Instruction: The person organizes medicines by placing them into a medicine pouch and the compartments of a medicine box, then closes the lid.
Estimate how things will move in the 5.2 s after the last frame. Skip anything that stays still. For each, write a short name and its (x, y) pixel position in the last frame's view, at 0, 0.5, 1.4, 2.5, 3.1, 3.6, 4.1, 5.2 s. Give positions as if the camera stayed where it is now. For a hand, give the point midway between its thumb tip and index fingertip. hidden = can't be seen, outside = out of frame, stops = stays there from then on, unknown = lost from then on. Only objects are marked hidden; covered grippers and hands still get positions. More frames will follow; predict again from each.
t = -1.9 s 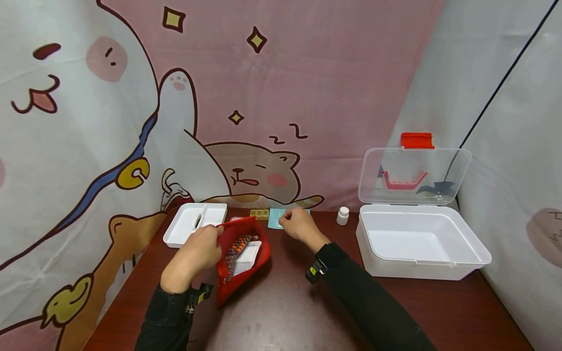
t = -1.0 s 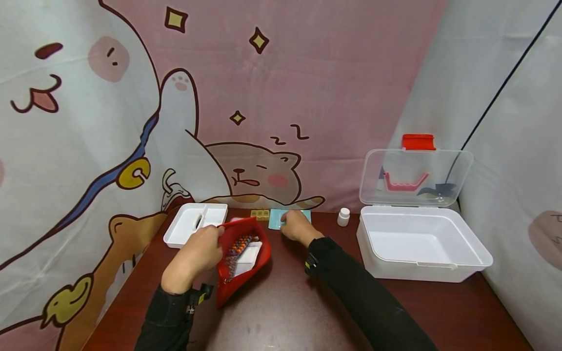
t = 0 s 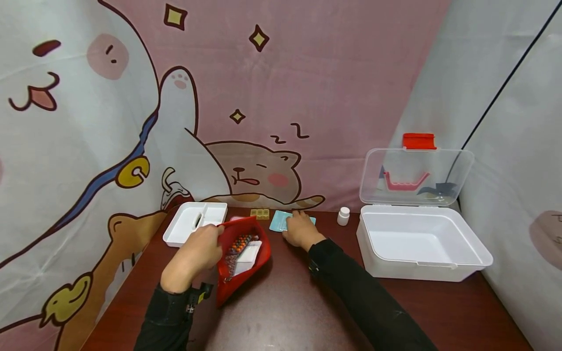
light blue packet: (286, 220) (287, 219) (288, 224) (284, 229) (266, 248) (251, 249) (247, 248) (240, 251)
right hand: (289, 230) (290, 232) (291, 234) (292, 214) (271, 230) (258, 233) (257, 233) (245, 245)

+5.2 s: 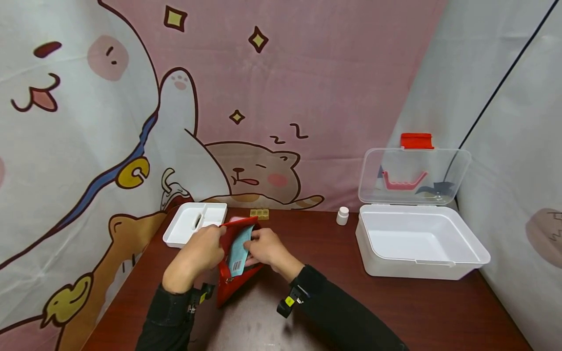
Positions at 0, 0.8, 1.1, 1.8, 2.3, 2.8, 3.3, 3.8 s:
red zipper pouch: (234, 262) (234, 262) (237, 261) (241, 259) (235, 253) (241, 254) stops
left hand: (225, 240) (226, 240) (226, 240) (223, 238) (225, 237) (238, 235) stops
right hand: (245, 244) (240, 253) (250, 240) (270, 256) (259, 248) (255, 243) (252, 254) (250, 286)

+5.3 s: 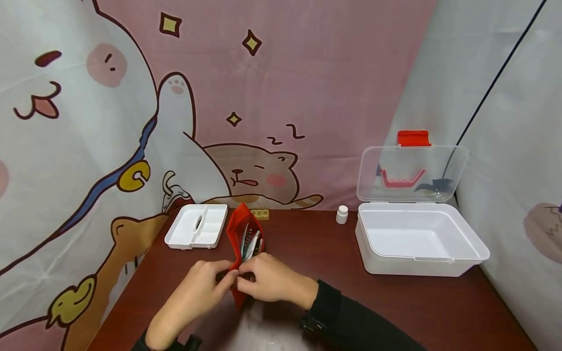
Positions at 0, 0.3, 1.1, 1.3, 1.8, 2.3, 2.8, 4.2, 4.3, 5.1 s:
red zipper pouch: (244, 246) (244, 246) (245, 246) (243, 247) (242, 253) (244, 254) (250, 251) (255, 247) (256, 245) (263, 241)
left hand: (239, 278) (239, 282) (235, 282) (230, 283) (226, 284) (229, 280) (240, 269) (233, 261) (232, 257) (234, 240)
right hand: (241, 285) (241, 289) (241, 282) (240, 280) (248, 258) (260, 242) (263, 233) (279, 222) (282, 222) (295, 238)

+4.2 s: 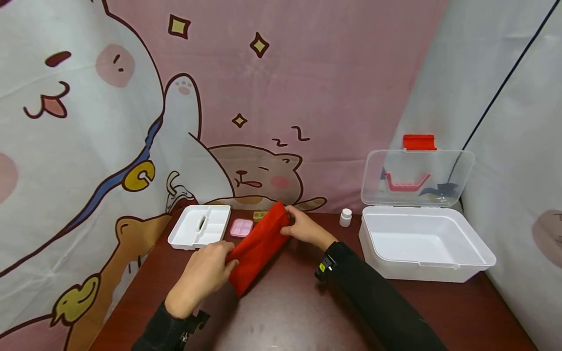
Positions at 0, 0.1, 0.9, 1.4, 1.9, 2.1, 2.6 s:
red zipper pouch: (259, 249) (260, 246) (268, 242) (280, 235) (312, 235) (329, 236) (385, 225)
left hand: (237, 263) (236, 259) (237, 241) (246, 225) (279, 227) (296, 227) (350, 212)
right hand: (283, 224) (286, 224) (298, 240) (311, 224) (347, 220) (366, 220) (425, 210)

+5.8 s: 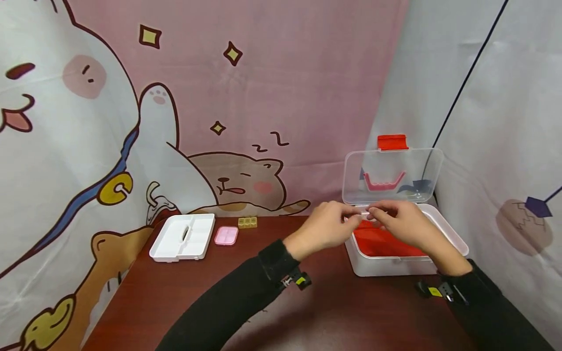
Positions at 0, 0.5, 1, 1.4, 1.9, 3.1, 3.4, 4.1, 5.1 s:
white compartment tray: (183, 237) (183, 237) (183, 237) (183, 237) (186, 236) (186, 236) (186, 237) (218, 226) (288, 252)
left hand: (366, 217) (246, 215) (164, 233) (151, 241) (154, 248) (152, 256) (151, 257) (191, 248) (260, 276)
right hand: (372, 214) (319, 249) (249, 270) (214, 261) (212, 261) (206, 260) (206, 262) (249, 247) (325, 277)

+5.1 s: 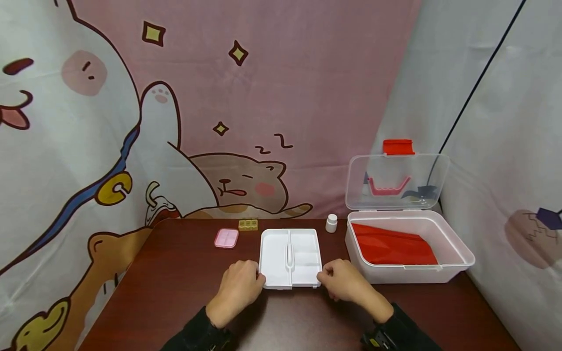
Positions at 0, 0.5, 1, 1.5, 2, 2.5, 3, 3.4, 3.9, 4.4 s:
left hand: (261, 281) (259, 287) (262, 267) (263, 254) (263, 255) (260, 248) (227, 232) (233, 236) (234, 239) (238, 239)
right hand: (327, 284) (326, 290) (325, 284) (320, 265) stops

